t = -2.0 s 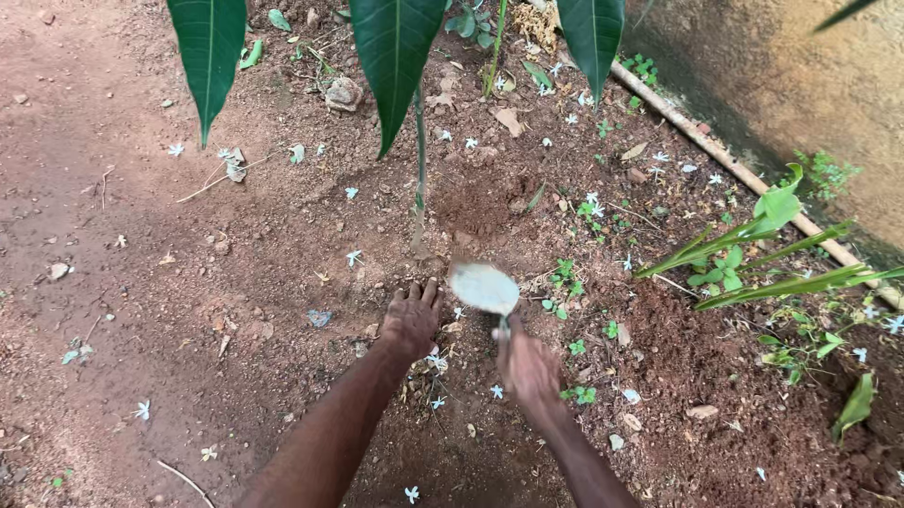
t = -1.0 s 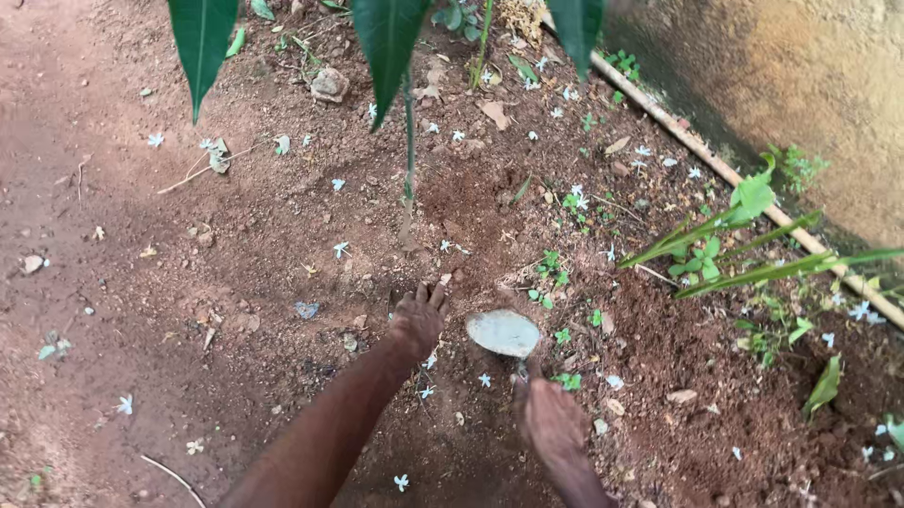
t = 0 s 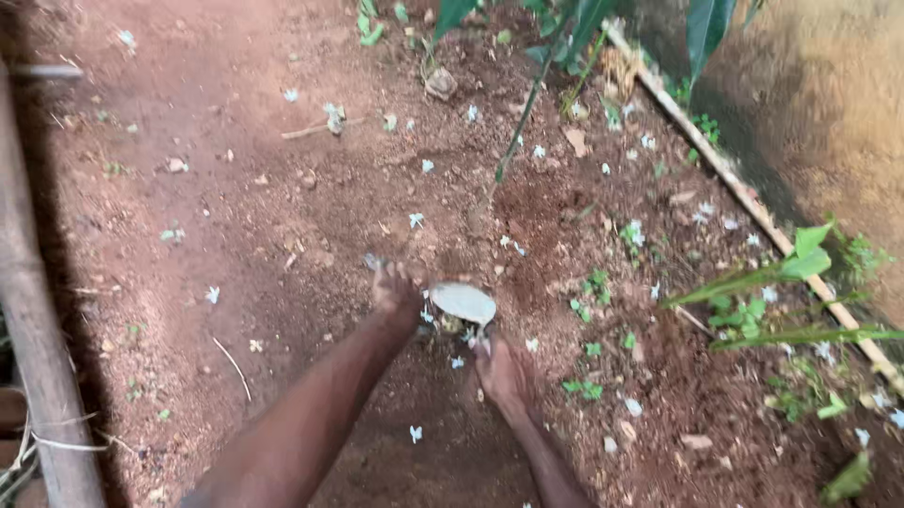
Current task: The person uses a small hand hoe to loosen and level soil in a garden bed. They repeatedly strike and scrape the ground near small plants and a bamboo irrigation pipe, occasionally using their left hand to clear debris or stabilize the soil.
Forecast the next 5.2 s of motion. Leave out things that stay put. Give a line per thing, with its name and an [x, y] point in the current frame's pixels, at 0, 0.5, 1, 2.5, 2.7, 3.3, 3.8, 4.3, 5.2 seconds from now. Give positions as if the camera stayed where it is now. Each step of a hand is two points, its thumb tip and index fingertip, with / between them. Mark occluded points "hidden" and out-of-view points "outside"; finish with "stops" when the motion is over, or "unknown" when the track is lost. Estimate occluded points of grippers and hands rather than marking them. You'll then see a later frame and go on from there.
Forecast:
small metal hand hoe (trowel): [465, 305] [430, 277] [397, 226] [442, 130] [442, 128] [442, 108] [500, 122] [502, 92] [499, 76]
left hand: [417, 341]/[413, 285] [375, 332]/[367, 265] [275, 248]/[289, 202] [358, 112]/[366, 54] [375, 93]/[390, 28] [403, 51]/[404, 16] [410, 35]/[413, 6] [410, 36]/[421, 10] [411, 50]/[418, 29]
right hand: [483, 338]/[487, 329] [428, 321]/[440, 308] [383, 261]/[404, 255] [439, 133]/[444, 142] [438, 141]/[440, 147] [453, 121]/[458, 125] [478, 133]/[486, 145] [482, 105]/[505, 102] [485, 85]/[492, 97]

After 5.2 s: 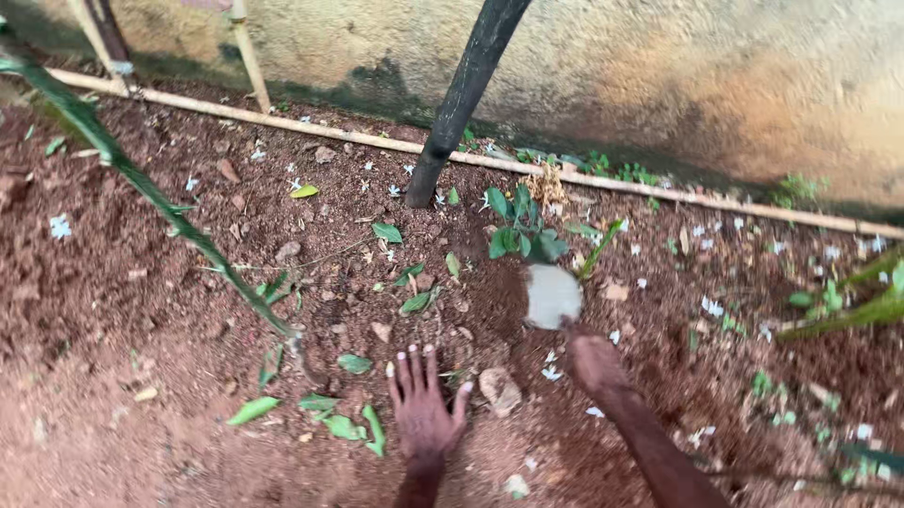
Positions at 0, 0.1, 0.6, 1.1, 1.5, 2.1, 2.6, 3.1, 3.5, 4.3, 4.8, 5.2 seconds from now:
small metal hand hoe (trowel): [554, 299] [533, 302] [503, 358] [528, 318] [552, 327] [566, 307] [521, 288] [517, 288] [495, 285] [463, 259] [461, 264] [469, 216]
right hand: [573, 330]/[568, 322] [555, 341]/[547, 362] [547, 366]/[536, 359] [569, 320]/[558, 316] [568, 335]/[568, 325] [591, 322]/[588, 306] [534, 299]/[538, 287] [544, 332]/[535, 308] [518, 339]/[503, 305] [473, 295]/[476, 283] [475, 305]/[481, 292] [480, 248]/[475, 256]

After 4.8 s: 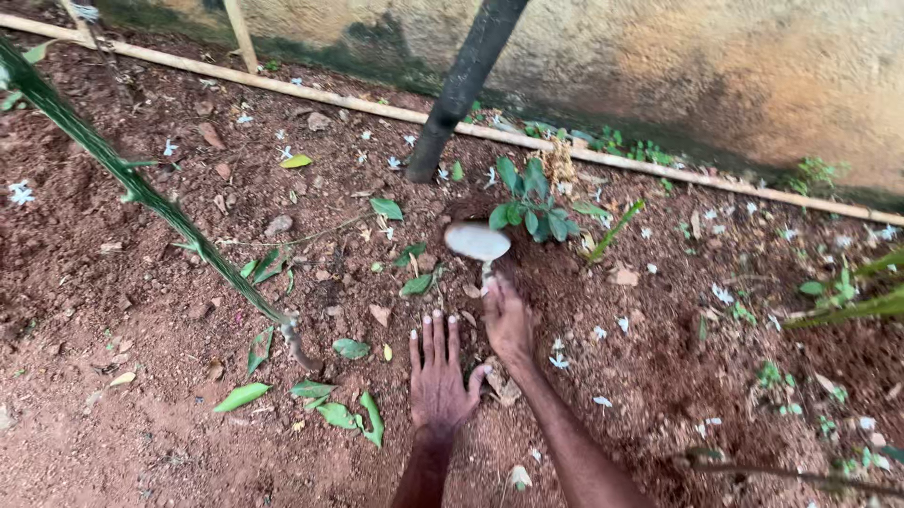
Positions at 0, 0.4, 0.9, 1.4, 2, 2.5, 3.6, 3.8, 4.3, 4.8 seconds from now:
small metal hand hoe (trowel): [479, 244] [490, 193] [461, 251] [489, 293] [489, 349] [472, 286] [490, 357] [470, 349] [555, 374] [536, 369]
left hand: [489, 362]/[451, 318] [487, 361]/[450, 314] [487, 365]/[447, 322] [490, 360]/[435, 322] [409, 353]/[409, 327] [417, 356]/[415, 328] [388, 339]/[410, 330] [395, 337]/[414, 336] [395, 336]/[417, 333] [410, 322]/[422, 309]
right hand: [493, 288]/[498, 275] [501, 228]/[494, 237] [477, 287]/[470, 291] [503, 326]/[504, 330] [520, 403]/[519, 408] [488, 330]/[480, 327] [531, 400]/[525, 383] [495, 394]/[496, 369] [590, 417]/[579, 398] [573, 425]/[576, 403]

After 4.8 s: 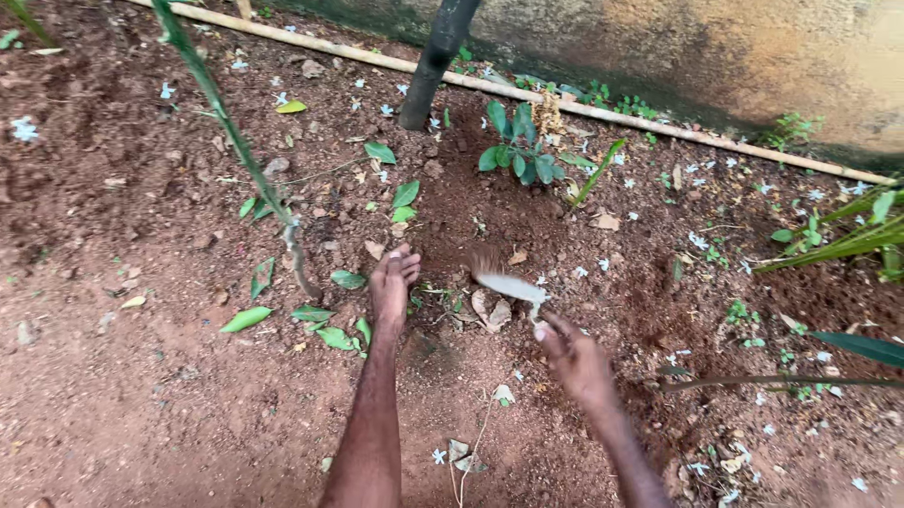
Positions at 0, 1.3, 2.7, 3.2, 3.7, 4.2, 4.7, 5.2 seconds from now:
small metal hand hoe (trowel): [514, 289] [623, 261] [651, 150] [607, 123] [588, 126] [654, 199] [641, 205] [682, 167]
clump of dried tan plant debris: [547, 116] [547, 116] [547, 116] [547, 116] [559, 120] [629, 192] [597, 172] [644, 147]
left hand: [396, 256]/[407, 246] [510, 305]/[491, 257] [523, 310]/[498, 269] [522, 315]/[498, 270] [523, 310]/[499, 268] [525, 300]/[501, 259] stops
right hand: [548, 333]/[552, 320] [633, 282]/[635, 300] [659, 173]/[663, 186] [623, 150]/[625, 154] [618, 139]/[626, 139] [656, 223]/[662, 228] [663, 219]/[660, 216] [692, 197]/[692, 222]

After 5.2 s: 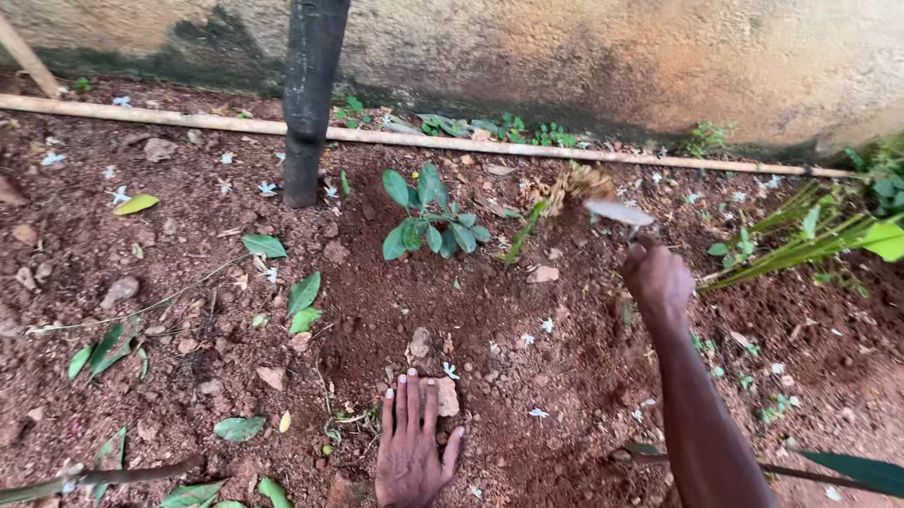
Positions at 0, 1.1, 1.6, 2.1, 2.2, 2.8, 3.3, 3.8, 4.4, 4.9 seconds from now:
small metal hand hoe (trowel): [621, 214] [556, 271] [575, 317] [528, 395] [533, 400] [529, 399] [558, 489] [525, 451] [462, 403] [451, 380]
flat pinkish-tan stone: [445, 397] [445, 397] [445, 397] [448, 405] [422, 381] [377, 378] stops
clump of dried tan plant debris: [576, 188] [573, 207] stops
left hand: [457, 425]/[425, 377] [451, 432]/[420, 381] [452, 426]/[426, 379] [448, 410]/[429, 398] [432, 388]/[413, 381] [391, 390]/[375, 350] [442, 446]/[447, 414] [453, 444]/[454, 404] [411, 442]/[384, 375] [406, 494]/[385, 389]
right hand: [636, 250]/[640, 276] [571, 309]/[572, 299] [584, 360]/[590, 342] [549, 453]/[552, 428] [561, 473]/[561, 435] [562, 442]/[566, 442] outside [548, 501]/[541, 486] [479, 454]/[481, 438] [496, 412]/[453, 398]

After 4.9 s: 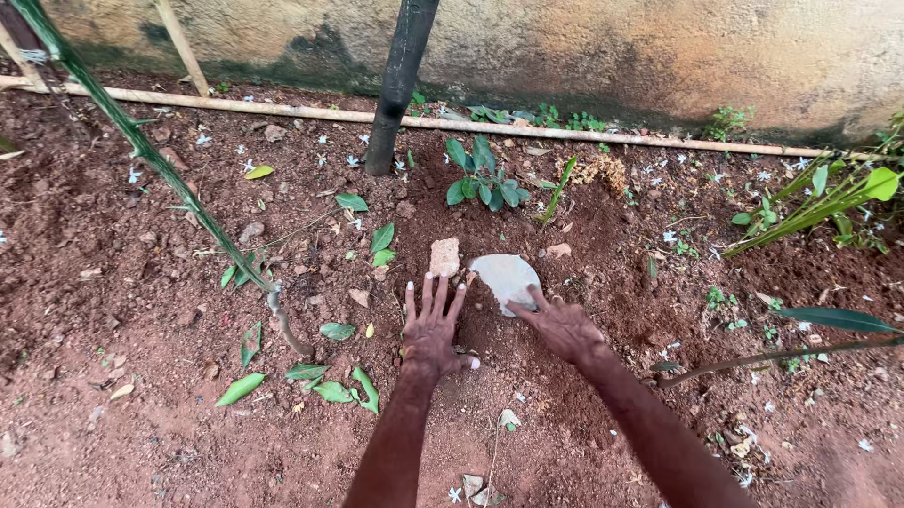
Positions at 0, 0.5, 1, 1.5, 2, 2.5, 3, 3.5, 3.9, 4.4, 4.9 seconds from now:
small metal hand hoe (trowel): [507, 284] [482, 254] [450, 259] [454, 263] [388, 203] [372, 200] [394, 221] [379, 267] [398, 215] [363, 195] [335, 203]
left hand: [472, 369]/[456, 283] [470, 370]/[439, 291] [461, 401]/[403, 335] [462, 407]/[395, 336] [341, 389]/[307, 356] [312, 384]/[251, 295] [281, 372]/[249, 292] [253, 368]/[257, 292] [293, 343]/[254, 293] [302, 376]/[247, 291] [230, 303]/[212, 238]
right hand: [544, 308]/[508, 300] [540, 270]/[497, 272] [488, 267]/[450, 267] [502, 256]/[456, 273] [426, 232]/[405, 218] [406, 232]/[387, 215] [436, 264]/[429, 255] [428, 302]/[422, 288] [413, 260]/[412, 243] [381, 219]/[390, 220] [345, 221]/[364, 218]

